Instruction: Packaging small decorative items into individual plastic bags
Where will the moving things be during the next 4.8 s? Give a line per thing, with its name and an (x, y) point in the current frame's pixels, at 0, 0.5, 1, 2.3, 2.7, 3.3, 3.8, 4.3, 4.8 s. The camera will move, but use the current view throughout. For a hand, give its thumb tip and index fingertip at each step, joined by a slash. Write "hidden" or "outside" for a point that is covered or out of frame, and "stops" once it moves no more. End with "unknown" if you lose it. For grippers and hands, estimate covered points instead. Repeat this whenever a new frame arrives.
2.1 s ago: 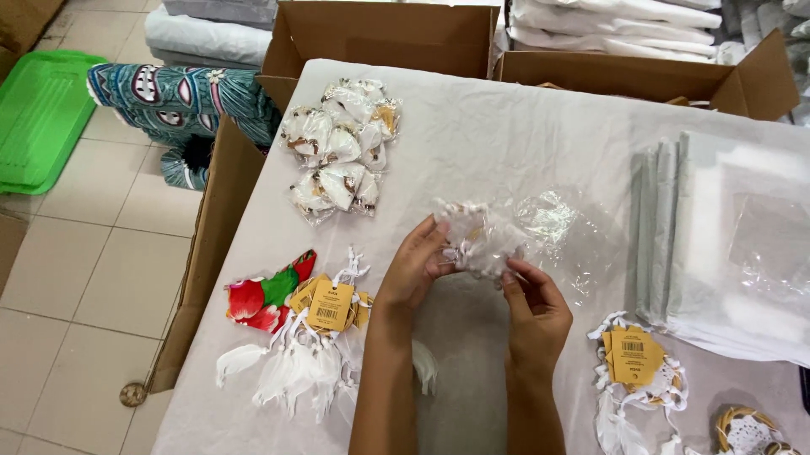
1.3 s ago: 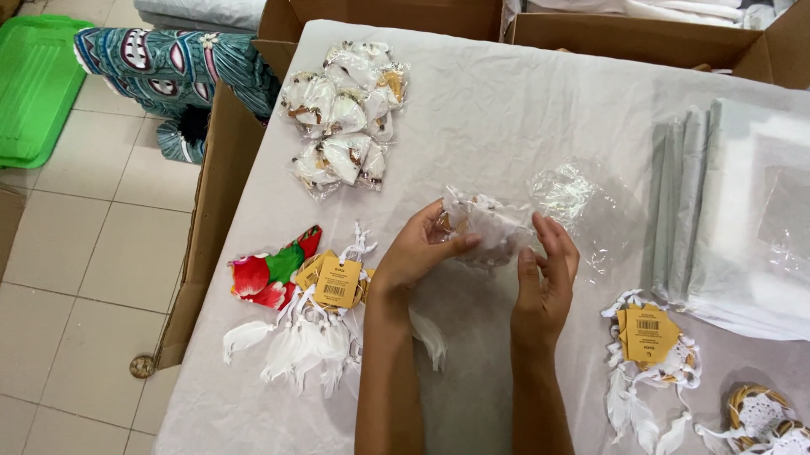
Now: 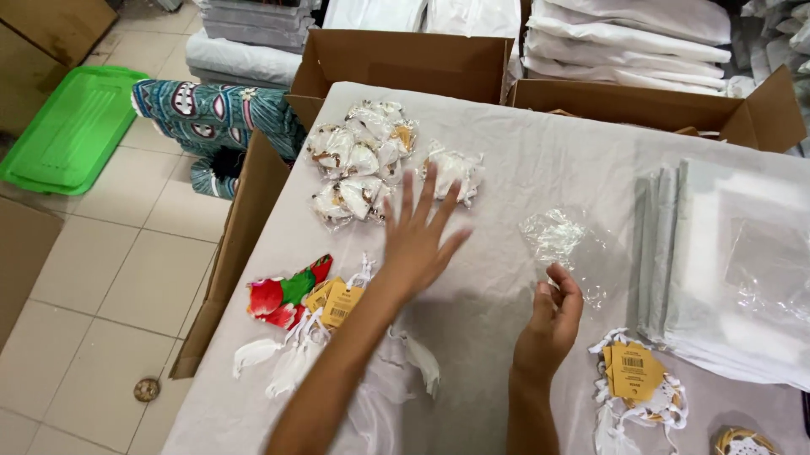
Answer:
small clear plastic bag: (566, 249) (566, 249) (566, 249) (566, 249) (566, 249) (598, 253) (482, 286) (472, 302) (473, 307)
right hand: (547, 289)/(555, 268) (525, 315)/(521, 327) (470, 303)/(467, 307) (454, 298)/(446, 309) (589, 299)/(566, 289) (610, 282)/(638, 268) (515, 282)/(535, 259) (491, 276)/(491, 272) (483, 284)/(488, 263)

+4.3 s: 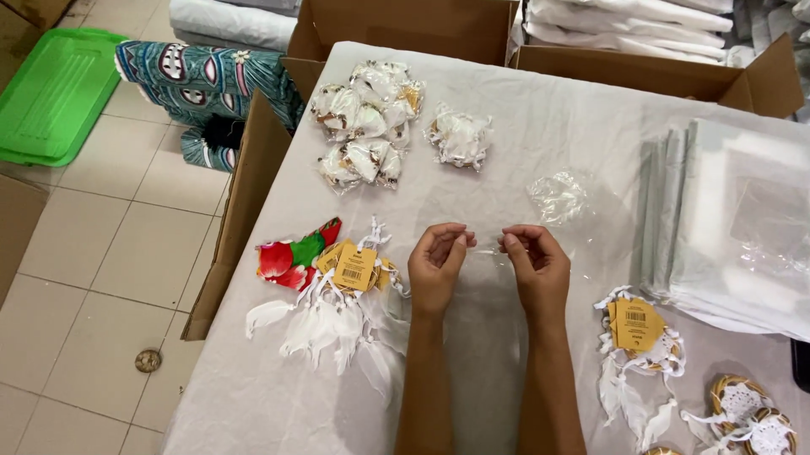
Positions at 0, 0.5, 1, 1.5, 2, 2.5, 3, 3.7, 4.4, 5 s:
small clear plastic bag: (485, 263) (486, 267) (485, 273) (484, 277) (475, 278) (471, 282) (478, 252) (490, 237) (490, 228) (492, 238)
left hand: (465, 236)/(464, 227) (466, 247)/(465, 227) (467, 246)/(465, 232) (464, 249)/(465, 241) (450, 242)/(459, 243) (450, 245)/(460, 247) (463, 236)/(458, 235) (484, 237)/(484, 222) (490, 234)/(487, 227) (478, 230)/(474, 230)
right hand: (506, 235)/(506, 231) (498, 243)/(504, 223) (505, 243)/(507, 231) (503, 242)/(500, 244) (499, 243)/(486, 247) (500, 245)/(483, 250) (499, 240)/(501, 232) (505, 239)/(512, 212) (498, 237)/(501, 240) (511, 238)/(526, 242)

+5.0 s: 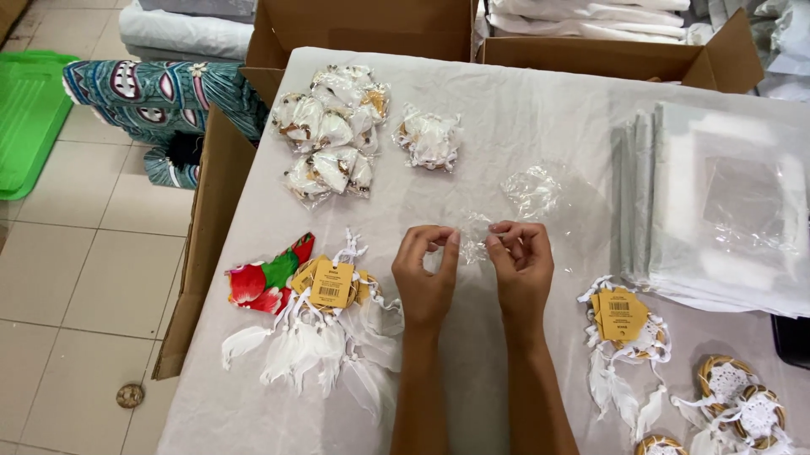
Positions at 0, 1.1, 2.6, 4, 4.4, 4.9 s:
small clear plastic bag: (473, 238) (470, 206) (460, 215) (475, 216) (480, 223) (478, 228)
left hand: (457, 233)/(453, 233) (456, 237)/(434, 218) (476, 259)/(454, 220) (448, 251)/(456, 217) (466, 247)/(466, 216) (456, 249)/(460, 209)
right hand: (491, 237)/(506, 240) (467, 238)/(510, 207) (470, 243)/(481, 216) (497, 234)/(504, 224) (484, 238)/(519, 206) (501, 243)/(507, 211)

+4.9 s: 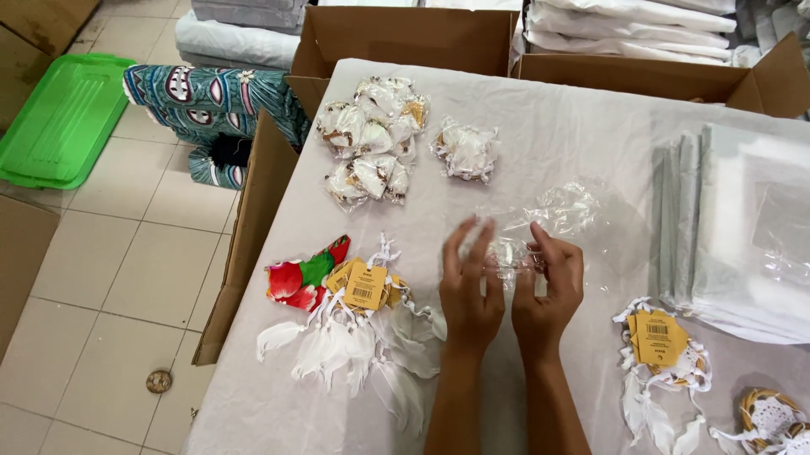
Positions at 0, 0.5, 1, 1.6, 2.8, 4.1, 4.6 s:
small clear plastic bag: (509, 240) (486, 243) (505, 238) (501, 225) stops
white feather dreamcatcher with yellow tag: (366, 287) (366, 287) (366, 287) (356, 288) (477, 255) (447, 288) (444, 273)
left hand: (486, 260)/(493, 221) (465, 247)/(465, 234) (506, 271)/(476, 219) (382, 304)/(337, 282) (390, 284)/(390, 275) (400, 260)/(448, 257) (429, 260)/(437, 270)
right hand: (531, 257)/(539, 226) (505, 251)/(514, 231) (540, 249)/(534, 223) (507, 263)/(510, 231) (508, 257)/(511, 251) (468, 277)/(468, 268) (464, 271)/(468, 256)

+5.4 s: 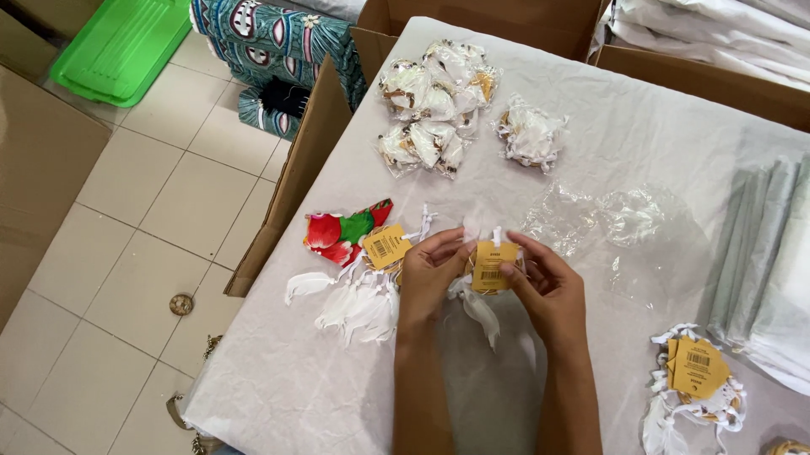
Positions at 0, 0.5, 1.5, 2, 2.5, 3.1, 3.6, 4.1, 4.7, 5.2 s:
small clear plastic bag: (562, 217) (562, 217) (562, 217) (562, 217) (562, 217) (562, 217) (577, 221) (554, 229) (527, 208) (535, 202)
white feather dreamcatcher with yellow tag: (494, 267) (504, 263) (513, 267) (493, 279) (492, 281) (640, 269) (641, 265) (591, 267) (575, 265) (574, 266)
left hand: (475, 247)/(464, 227) (488, 270)/(486, 239) (446, 254)/(444, 226) (480, 281)/(481, 257) (484, 276)/(485, 258) (500, 247)/(512, 234) (525, 254)/(546, 234) (534, 244)/(539, 229) (515, 244)/(530, 233) (533, 243)/(548, 225)
right hand: (502, 269)/(516, 237) (506, 264)/(537, 218) (513, 266)/(522, 264) (488, 281)/(502, 263) (482, 281)/(490, 255) (662, 266)/(652, 254) (661, 268)/(648, 255) (606, 259)/(600, 248) (582, 260)/(613, 242) (582, 258)/(609, 253)

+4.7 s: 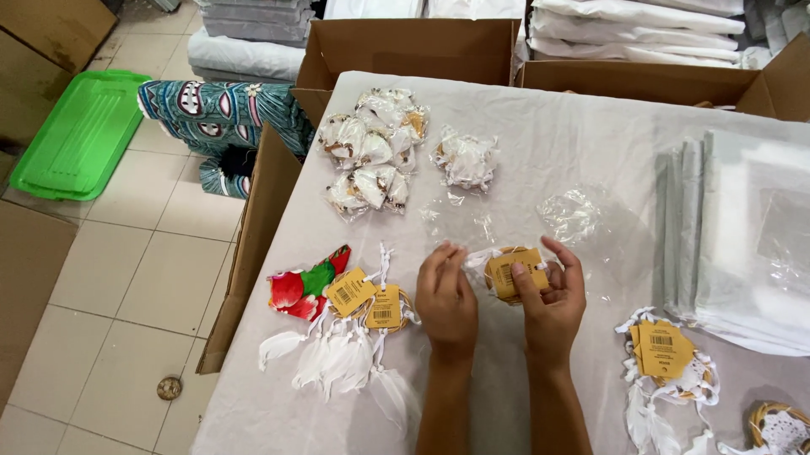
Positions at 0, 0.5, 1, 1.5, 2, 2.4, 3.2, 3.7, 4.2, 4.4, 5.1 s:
small clear plastic bag: (458, 230) (462, 224) (476, 224) (483, 222) (488, 228) (494, 230) (480, 232) (484, 240) (494, 235) (484, 241) (469, 238)
white feather dreamcatcher with yellow tag: (515, 273) (514, 274) (526, 266) (529, 264) (532, 266) (530, 262) (498, 268) (492, 262) (498, 250) (488, 249) (469, 240)
left hand: (456, 265)/(465, 252) (469, 261)/(477, 243) (489, 264)/(497, 246) (497, 264)/(506, 247) (500, 268)/(517, 253) (498, 270)/(506, 257) (489, 257)/(481, 242) (489, 254)/(481, 243) (503, 257)/(496, 257) (493, 253)/(489, 249) (469, 254)/(473, 246)
right hand: (518, 267)/(544, 245) (518, 265)/(541, 256) (538, 259)/(566, 263) (533, 258)/(558, 252) (534, 260)/(561, 257) (538, 260)/(567, 262) (501, 267)/(525, 267) (506, 269)/(519, 249) (522, 259)/(531, 257) (508, 266)/(517, 257) (487, 272)/(504, 261)

